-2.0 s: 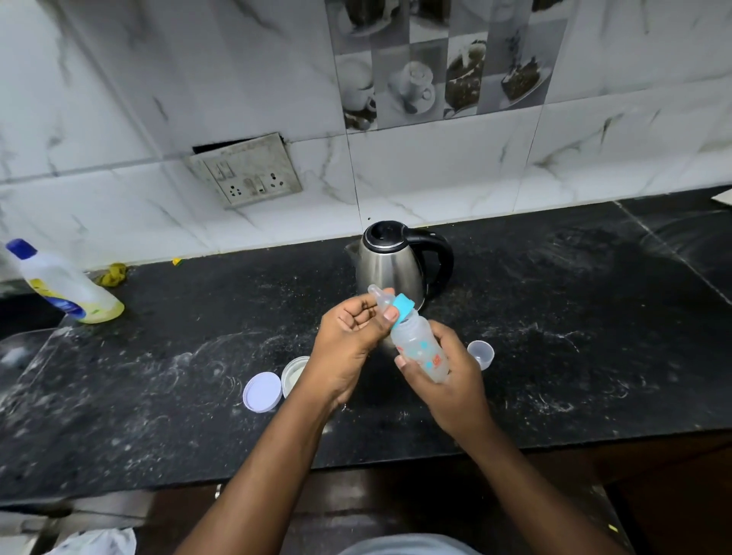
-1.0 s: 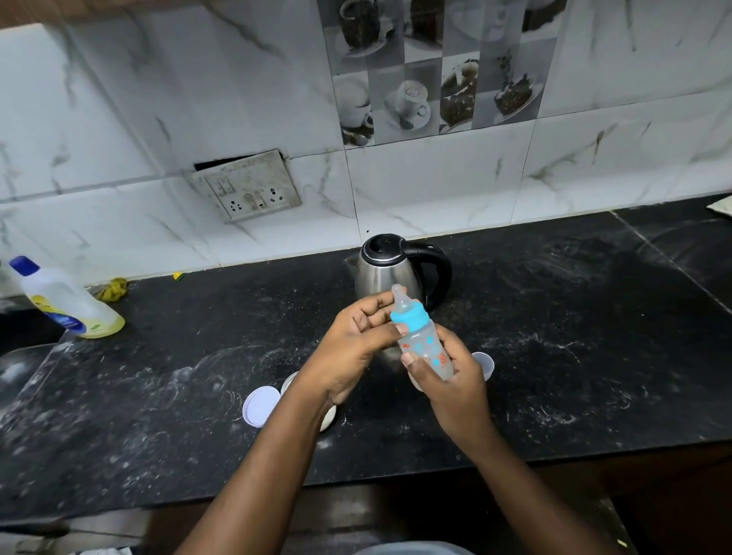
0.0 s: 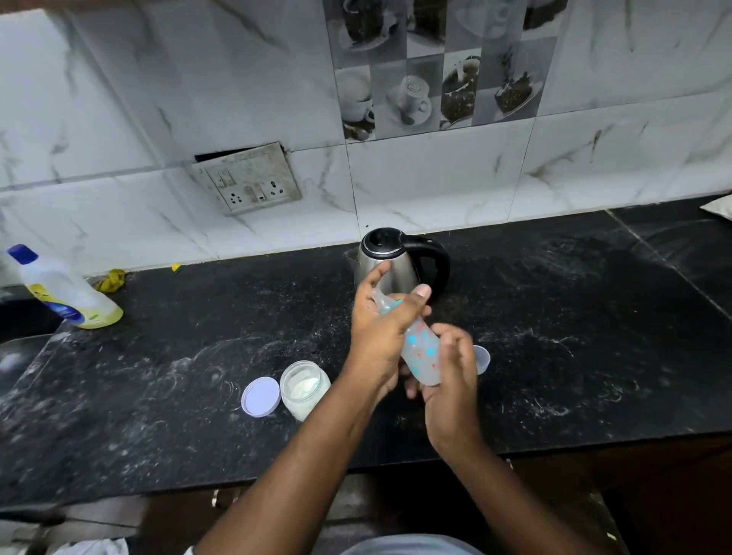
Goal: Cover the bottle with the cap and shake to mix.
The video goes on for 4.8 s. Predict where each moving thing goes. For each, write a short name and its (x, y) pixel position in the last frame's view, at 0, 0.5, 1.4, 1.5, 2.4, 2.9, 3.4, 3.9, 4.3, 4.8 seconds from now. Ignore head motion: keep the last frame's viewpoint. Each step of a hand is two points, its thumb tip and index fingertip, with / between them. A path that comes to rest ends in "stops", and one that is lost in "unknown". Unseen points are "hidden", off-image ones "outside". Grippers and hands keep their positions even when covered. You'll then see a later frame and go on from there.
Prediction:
clear printed baby bottle: (420, 351) (413, 349) (420, 364) (417, 362) (422, 376) (395, 377) (399, 366) (396, 366) (402, 364) (412, 371)
blue screw ring with nipple: (392, 308) (388, 308) (402, 329) (402, 335) (415, 333) (391, 349) (400, 341) (404, 347) (409, 347) (415, 354)
clear plastic bottle cap: (480, 359) (480, 359) (480, 359) (480, 359) (474, 361) (472, 361) (441, 313) (428, 320) (416, 333) (420, 338)
left hand: (429, 292)/(395, 262) (421, 292)/(385, 263) (453, 344)/(429, 326) (450, 358)/(432, 343) (440, 379)/(440, 357) (425, 374)/(403, 353) (422, 373)/(407, 344) (419, 378)/(411, 344) (429, 378)/(421, 343) (434, 390)/(426, 367)
right hand: (443, 332)/(419, 335) (437, 327)/(410, 334) (453, 329)/(400, 347) (444, 323)/(412, 350) (388, 350)/(384, 355) (460, 383)/(461, 341) (433, 334)/(435, 296) (432, 339)/(409, 305) (427, 352)/(399, 331) (419, 358)/(401, 332)

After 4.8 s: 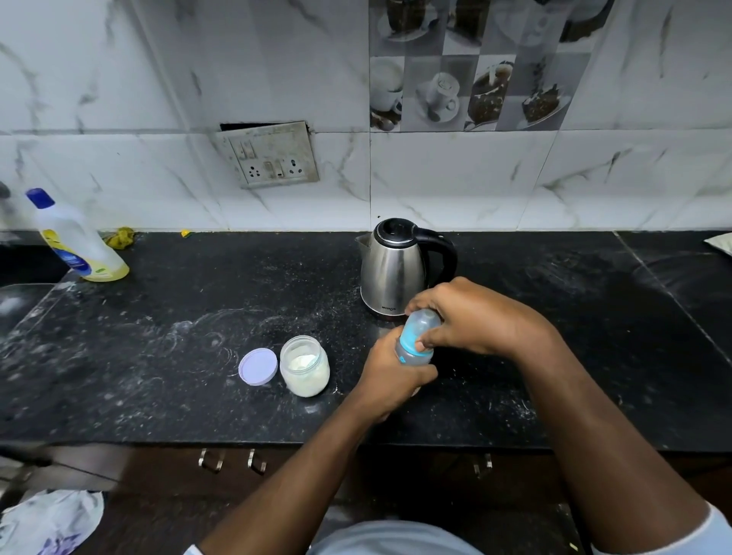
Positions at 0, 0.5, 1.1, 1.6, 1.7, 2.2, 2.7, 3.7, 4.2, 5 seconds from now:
clear printed baby bottle: (412, 356) (408, 342) (414, 354) (436, 336) (440, 333) (444, 344) (437, 348) (432, 363) (438, 361) (436, 357)
blue screw ring with nipple: (416, 340) (416, 324) (428, 325) (450, 306) (456, 305) (464, 315) (454, 317) (449, 329) (457, 328) (454, 326)
clear plastic bottle cap: (423, 325) (421, 309) (434, 311) (457, 293) (463, 292) (472, 302) (461, 305) (456, 315) (464, 315) (462, 313)
left hand: (430, 377)/(426, 353) (429, 362)/(410, 324) (432, 385)/(400, 332) (398, 404)/(382, 362) (396, 404)/(379, 364) (394, 409)/(370, 369) stops
right hand: (421, 343)/(406, 316) (398, 342)/(417, 284) (411, 354)/(435, 300) (438, 333)/(459, 281) (440, 334)/(463, 282) (445, 343)/(469, 292) (441, 345)/(463, 292) (437, 357)/(458, 299) stops

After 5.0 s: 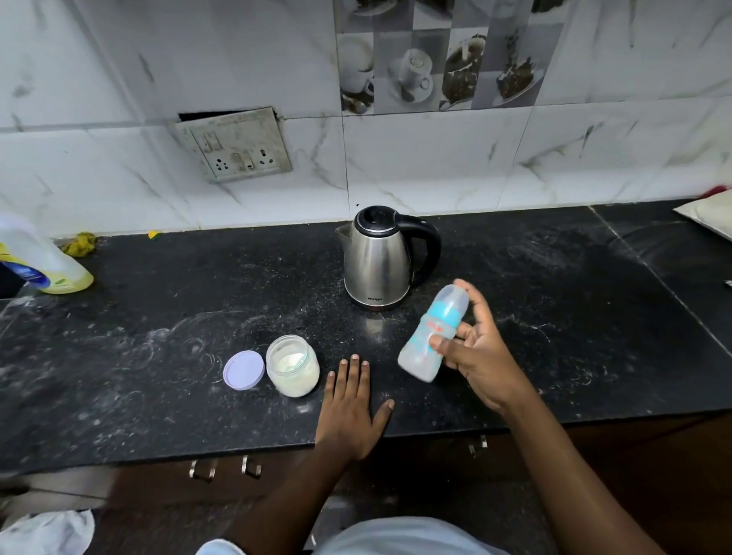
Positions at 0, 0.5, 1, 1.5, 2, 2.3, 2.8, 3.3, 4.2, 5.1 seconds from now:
clear plastic bottle cap: (452, 300) (444, 308) (448, 309) (451, 310) (453, 306) (465, 303) stops

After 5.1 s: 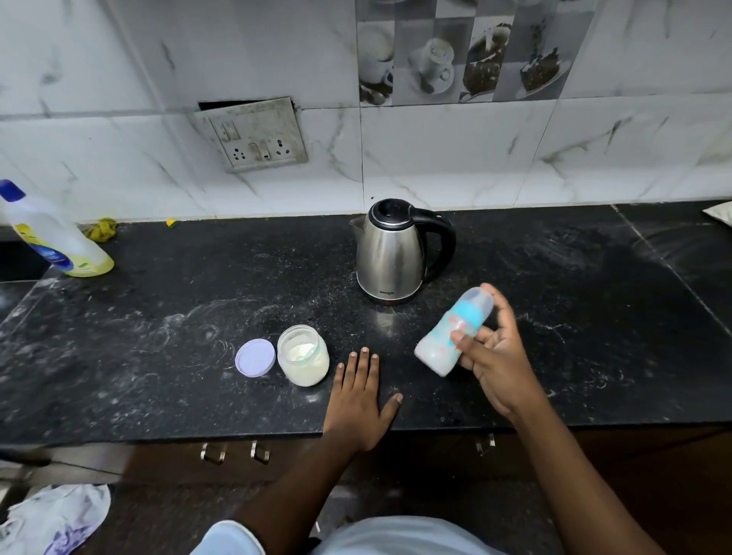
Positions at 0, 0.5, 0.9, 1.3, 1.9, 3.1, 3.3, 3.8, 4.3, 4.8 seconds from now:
clear printed baby bottle: (447, 342) (450, 342) (437, 356) (431, 356) (445, 343) (444, 344) (440, 354) (446, 340) (439, 344) (446, 337)
blue screw ring with nipple: (468, 314) (472, 314) (453, 321) (446, 321) (464, 310) (465, 314) (457, 321) (467, 310) (459, 313) (468, 308)
clear plastic bottle cap: (477, 301) (483, 302) (459, 306) (452, 305) (473, 296) (476, 302) (465, 307) (477, 298) (468, 299) (479, 296)
right hand: (449, 341)/(475, 289) (453, 342)/(479, 290) (440, 350)/(460, 292) (436, 348)/(455, 288) (447, 341)/(469, 286) (448, 344)/(471, 290) (444, 350)/(464, 293) (450, 338)/(473, 286) (443, 344)/(464, 288) (448, 336)/(471, 286)

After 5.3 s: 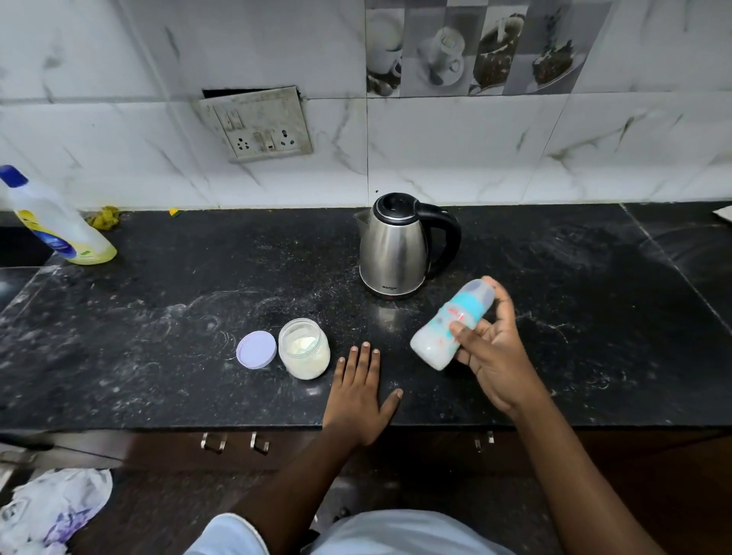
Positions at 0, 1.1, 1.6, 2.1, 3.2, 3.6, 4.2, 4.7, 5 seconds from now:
clear printed baby bottle: (443, 336) (433, 359) (441, 349) (445, 338) (430, 356) (446, 338) (443, 351) (438, 359) (441, 346)
blue screw ring with nipple: (467, 306) (447, 324) (459, 316) (467, 304) (445, 318) (468, 304) (458, 314) (452, 320) (459, 312)
clear plastic bottle cap: (477, 293) (455, 308) (467, 301) (476, 291) (451, 302) (478, 291) (465, 297) (460, 304) (468, 297)
right hand: (449, 335)/(471, 282) (438, 351)/(455, 292) (446, 344)/(466, 288) (451, 334)/(473, 279) (434, 346)/(450, 285) (452, 332)/(474, 279) (449, 339)/(465, 280) (443, 348)/(457, 287) (445, 339)/(466, 284)

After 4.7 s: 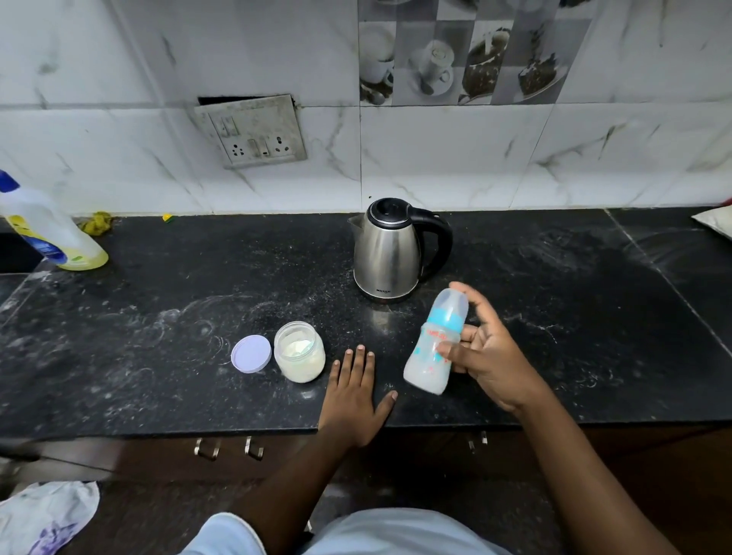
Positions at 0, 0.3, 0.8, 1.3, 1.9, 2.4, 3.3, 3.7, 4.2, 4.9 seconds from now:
clear printed baby bottle: (431, 358) (434, 345) (435, 343) (438, 336) (428, 359) (434, 346) (423, 353) (419, 350) (418, 356) (418, 366)
blue screw ring with nipple: (445, 320) (452, 312) (454, 309) (461, 306) (442, 321) (452, 312) (436, 317) (434, 316) (429, 319) (426, 328)
clear plastic bottle cap: (452, 304) (460, 297) (462, 295) (471, 292) (448, 305) (459, 297) (442, 301) (441, 300) (435, 302) (429, 311)
right hand: (437, 348)/(449, 288) (438, 338)/(458, 285) (441, 339)/(459, 285) (443, 334)/(464, 283) (435, 343)/(449, 289) (439, 335)/(455, 285) (427, 340)/(440, 285) (425, 337)/(440, 285) (421, 340)/(434, 285) (420, 351)/(427, 295)

